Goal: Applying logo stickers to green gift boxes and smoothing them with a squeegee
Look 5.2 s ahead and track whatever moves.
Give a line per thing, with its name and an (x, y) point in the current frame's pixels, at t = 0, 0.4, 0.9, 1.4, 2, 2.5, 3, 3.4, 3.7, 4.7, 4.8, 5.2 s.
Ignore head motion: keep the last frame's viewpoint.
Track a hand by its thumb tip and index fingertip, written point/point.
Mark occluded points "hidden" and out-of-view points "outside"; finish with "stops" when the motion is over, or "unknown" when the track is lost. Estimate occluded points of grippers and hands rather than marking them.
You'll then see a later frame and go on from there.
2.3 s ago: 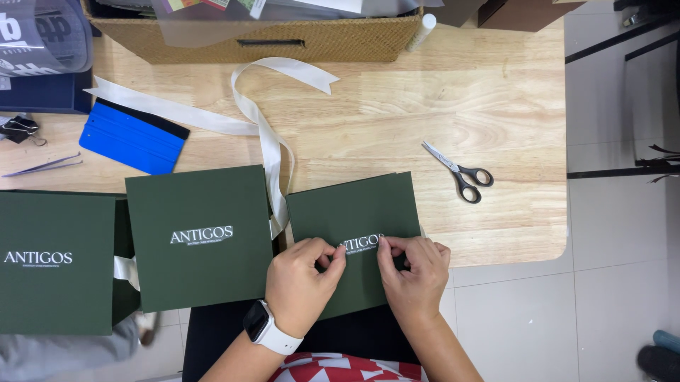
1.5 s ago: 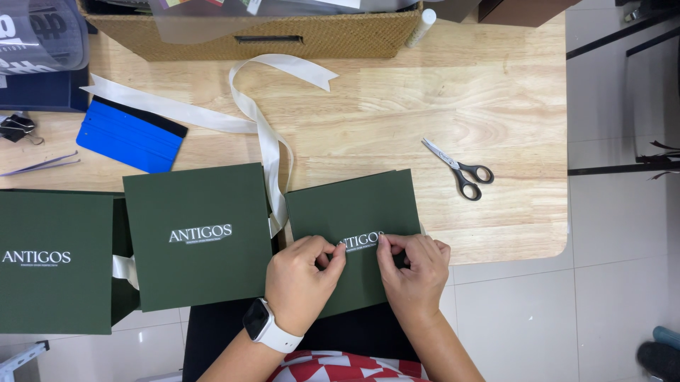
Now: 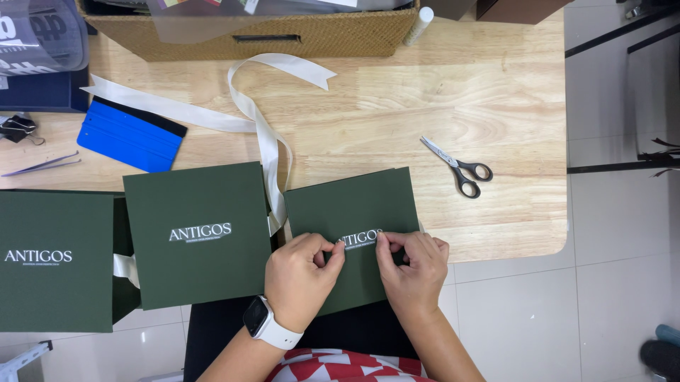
left hand: (339, 245)/(330, 259) (339, 244)/(331, 258) (338, 245)/(332, 251) (340, 246)/(333, 251) (337, 246)/(330, 253) (333, 248)/(326, 261) (338, 287)/(317, 267) (335, 320)/(318, 288) (332, 322)/(317, 291) (332, 320)/(313, 303) (332, 319)/(309, 307) (326, 308)/(308, 307)
right hand: (382, 233)/(382, 245) (382, 233)/(383, 246) (383, 235)/(383, 239) (383, 237)/(383, 242) (381, 238)/(384, 239) (383, 234)/(388, 234) (370, 274)/(384, 233) (352, 283)/(373, 233) (331, 290)/(352, 235) (316, 298)/(330, 244) (316, 298)/(325, 248) (392, 269)/(434, 223)

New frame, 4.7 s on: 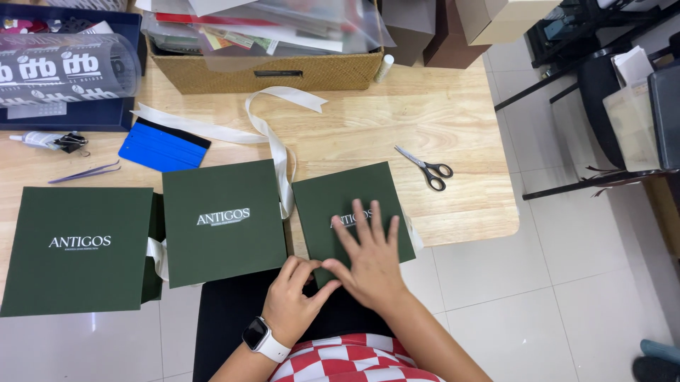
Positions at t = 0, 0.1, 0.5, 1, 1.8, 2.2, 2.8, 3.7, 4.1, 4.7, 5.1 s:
green ANTIGOS gift box: (353, 221) (354, 220) (352, 221) (356, 220) (359, 220) (356, 221) (352, 221) (355, 219) (353, 220) (355, 220) (382, 178)
left hand: (337, 280)/(320, 267) (337, 282)/(317, 273) (331, 279)/(313, 284) (331, 272)/(317, 268) (334, 272)/(318, 268) (293, 278)/(275, 245) (258, 255)/(221, 217) (310, 274)/(313, 242) (330, 289)/(338, 260) (214, 196)/(190, 176) (203, 271)/(181, 254)
right hand: (323, 262)/(332, 218) (324, 261)/(328, 220) (383, 237)/(411, 200) (390, 239)/(410, 204) (344, 246)/(346, 215) (339, 255)/(336, 221) (339, 254)/(336, 220) (363, 243)/(373, 209) (364, 241)/(362, 212) (339, 283)/(320, 252) (406, 232)/(378, 203)

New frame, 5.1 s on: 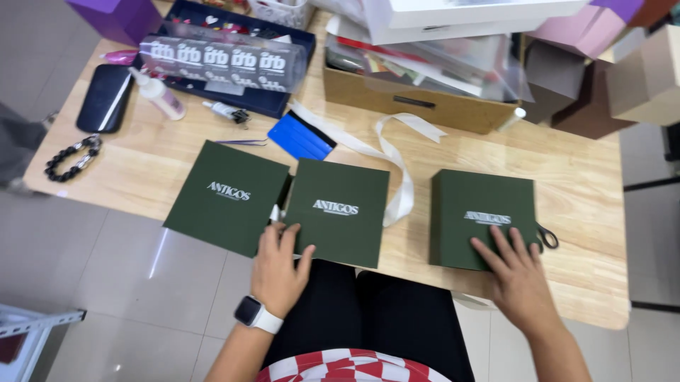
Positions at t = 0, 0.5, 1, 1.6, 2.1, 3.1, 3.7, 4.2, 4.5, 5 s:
green ANTIGOS gift box: (336, 211) (352, 207) (348, 206) (354, 205) (372, 225) stops
blue squeegee: (302, 137) (302, 137) (300, 134) (406, 185) (412, 224) (413, 223) (417, 215) (412, 210) (411, 210) (397, 225)
left hand: (311, 247)/(298, 227) (331, 294)/(335, 261) (322, 308)/(322, 283) (348, 235)/(323, 177) (374, 271)/(336, 212) stops
right hand: (494, 280)/(475, 242) (348, 153)/(340, 148) (302, 156)/(320, 118) (422, 200)/(416, 171) (392, 226)/(416, 200) (393, 224)/(414, 183) (397, 215)/(420, 177) (392, 211)/(417, 172) (391, 211)/(414, 171) (379, 229)/(396, 187)

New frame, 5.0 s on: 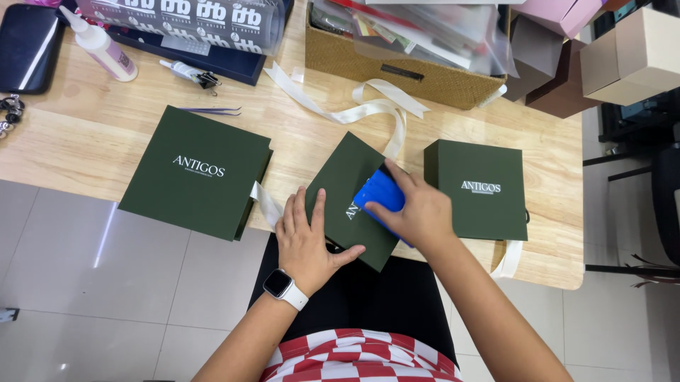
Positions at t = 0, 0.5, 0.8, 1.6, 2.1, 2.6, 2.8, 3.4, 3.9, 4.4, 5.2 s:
green ANTIGOS gift box: (358, 201) (370, 199) (373, 200) (373, 200) (373, 200) (373, 200) (373, 200) (373, 200) (373, 200) (373, 200) (369, 229)
blue squeegee: (387, 202) (467, 234) (514, 220) (496, 215) (486, 209) (517, 214) (517, 216) (526, 213) (491, 208) (512, 226) (541, 230)
left hand: (366, 250)/(321, 192) (393, 239)/(364, 181) (457, 222)/(459, 155) (454, 227)/(456, 157) (454, 228)/(455, 158) (455, 229)/(454, 158) (456, 229)/(454, 158) (455, 231)/(454, 159) (454, 231)/(455, 158) (455, 232)/(450, 161) (390, 266)/(388, 208)
right hand: (369, 206)/(386, 162) (456, 220)/(482, 193) (507, 206)/(544, 188) (487, 200)/(525, 185) (476, 196)/(515, 177) (509, 196)/(548, 186) (507, 200)/(548, 188) (515, 199)/(558, 182) (481, 197)/(520, 176) (512, 208)/(538, 197) (405, 217)/(401, 214)

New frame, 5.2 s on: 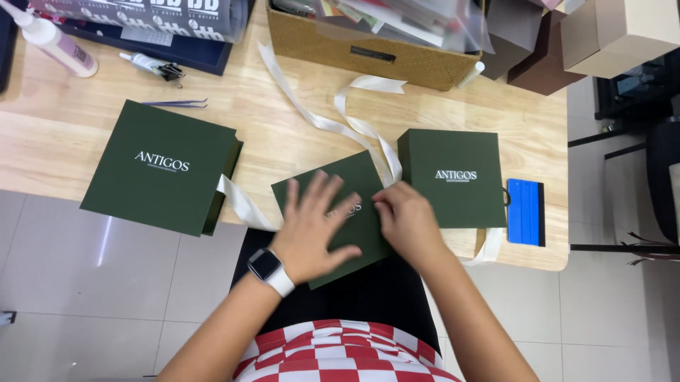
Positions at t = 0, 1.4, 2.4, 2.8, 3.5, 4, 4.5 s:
left hand: (362, 254)/(358, 196) (356, 253)/(332, 194) stops

